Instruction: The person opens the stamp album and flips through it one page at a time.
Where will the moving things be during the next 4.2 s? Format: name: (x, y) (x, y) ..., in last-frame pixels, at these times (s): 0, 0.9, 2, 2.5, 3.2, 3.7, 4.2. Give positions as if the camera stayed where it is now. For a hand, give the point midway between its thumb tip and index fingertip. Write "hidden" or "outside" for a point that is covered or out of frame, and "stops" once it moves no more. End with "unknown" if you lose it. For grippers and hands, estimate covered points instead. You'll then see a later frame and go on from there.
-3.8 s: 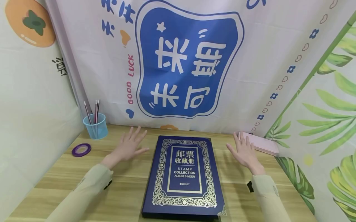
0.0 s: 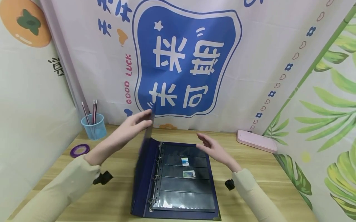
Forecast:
navy stamp album front cover: (143, 165) (109, 158) (118, 171) (122, 173) stops
left hand: (147, 115) (98, 118) (91, 151) (93, 157) (98, 161) (124, 154) (149, 163)
right hand: (192, 139) (195, 166) (208, 163) (209, 163) (209, 163) (209, 155) (207, 153)

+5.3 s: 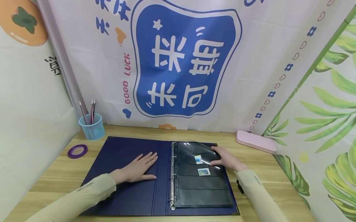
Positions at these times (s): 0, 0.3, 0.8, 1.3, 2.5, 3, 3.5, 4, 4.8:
black album page with blue-white and green landscape stamps: (201, 173) (201, 173) (201, 172) (202, 169) (189, 158) (179, 158) (166, 162) (147, 163) (144, 171)
right hand: (205, 155) (206, 155) (214, 156) (215, 153) (191, 127) (181, 133) (161, 140) (168, 145) (200, 148)

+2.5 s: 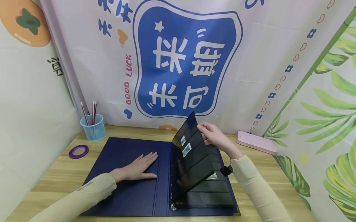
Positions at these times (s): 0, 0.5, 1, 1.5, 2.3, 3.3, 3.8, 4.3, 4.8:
black album page with blue-white and green landscape stamps: (190, 158) (180, 158) (168, 163) (150, 163) (146, 172) (143, 174) stops
black album page with dark blue and light green stamps: (210, 188) (210, 188) (210, 188) (210, 188) (210, 188) (210, 188) (210, 188) (199, 175) (199, 176)
left hand: (153, 165) (163, 131) (164, 125) (137, 131) (123, 153) (136, 158) (138, 163) stops
right hand: (192, 127) (182, 133) (162, 140) (169, 145) (201, 149) (206, 154) stops

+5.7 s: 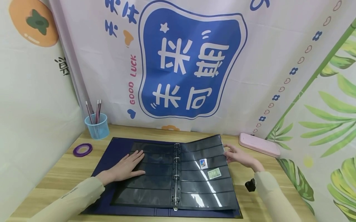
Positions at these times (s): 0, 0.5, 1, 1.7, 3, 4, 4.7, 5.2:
black album page with dark blue and light green stamps: (205, 170) (203, 163) (197, 157) (190, 158) (164, 162) (147, 172) stops
right hand: (218, 150) (212, 134) (201, 124) (193, 130) (177, 143) (205, 150) (208, 156) (208, 157)

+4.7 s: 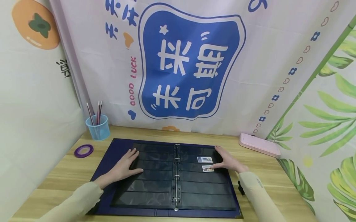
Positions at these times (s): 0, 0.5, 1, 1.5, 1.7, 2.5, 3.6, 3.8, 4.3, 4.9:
black album page with two wide white-bordered stamps: (204, 176) (204, 176) (204, 175) (204, 175) (204, 175) (204, 169) (191, 158) (186, 158) (174, 160) (156, 161)
right hand: (208, 156) (208, 157) (208, 158) (209, 157) (210, 156) (218, 152) (195, 131) (193, 132) (175, 138) (160, 149)

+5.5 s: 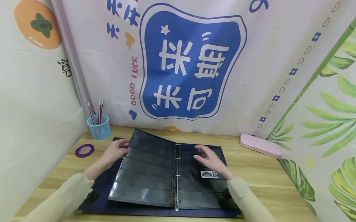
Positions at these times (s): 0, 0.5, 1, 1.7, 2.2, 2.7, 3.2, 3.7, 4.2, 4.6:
black album page with tilted orange stamp and blue-white stamp: (204, 176) (204, 176) (204, 176) (204, 176) (205, 175) (205, 175) (205, 172) (201, 166) (199, 162) (194, 160)
left hand: (126, 145) (126, 154) (128, 157) (134, 162) (134, 163) unknown
right hand: (190, 151) (209, 151) (209, 156) (209, 158) (208, 158) (214, 154) (218, 162) (213, 143) (203, 133) (195, 130)

